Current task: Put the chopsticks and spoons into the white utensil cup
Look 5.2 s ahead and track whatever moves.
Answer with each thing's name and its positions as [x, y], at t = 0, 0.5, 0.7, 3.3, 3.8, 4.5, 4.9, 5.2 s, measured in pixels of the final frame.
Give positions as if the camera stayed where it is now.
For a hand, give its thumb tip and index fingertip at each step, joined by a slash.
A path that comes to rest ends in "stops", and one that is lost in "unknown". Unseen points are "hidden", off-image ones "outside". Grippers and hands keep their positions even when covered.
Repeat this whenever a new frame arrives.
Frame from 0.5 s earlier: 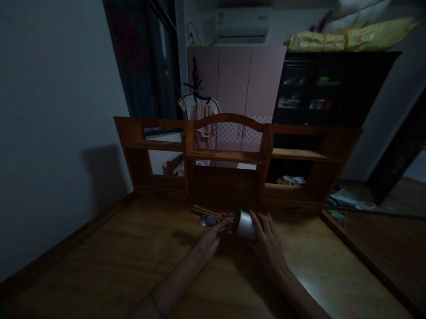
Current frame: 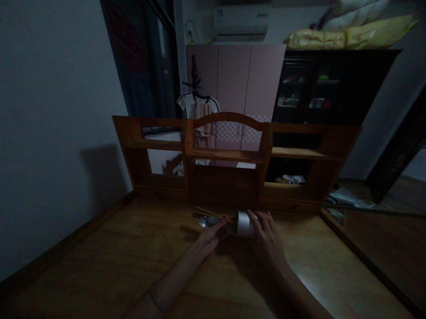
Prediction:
white utensil cup: [246, 224] [248, 223] [249, 222] [173, 205] stops
bunch of chopsticks and spoons: [214, 220] [216, 221] [216, 221] hidden hidden [132, 241] stops
right hand: [260, 236]/[249, 212] [261, 235]/[252, 210] [264, 234]/[253, 210] [163, 218]/[177, 203] [166, 217]/[183, 197] [244, 202]/[242, 205] [307, 226]/[307, 232] [303, 228]/[303, 235]

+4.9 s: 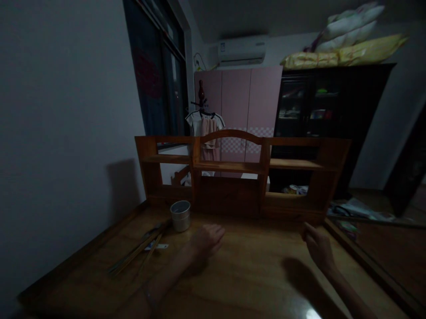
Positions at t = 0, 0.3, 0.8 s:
left hand: [222, 241]/[223, 243] [216, 233]/[217, 235] [207, 220]/[207, 211]
right hand: [306, 234]/[306, 240] [303, 237]/[304, 244] [300, 239]/[302, 249]

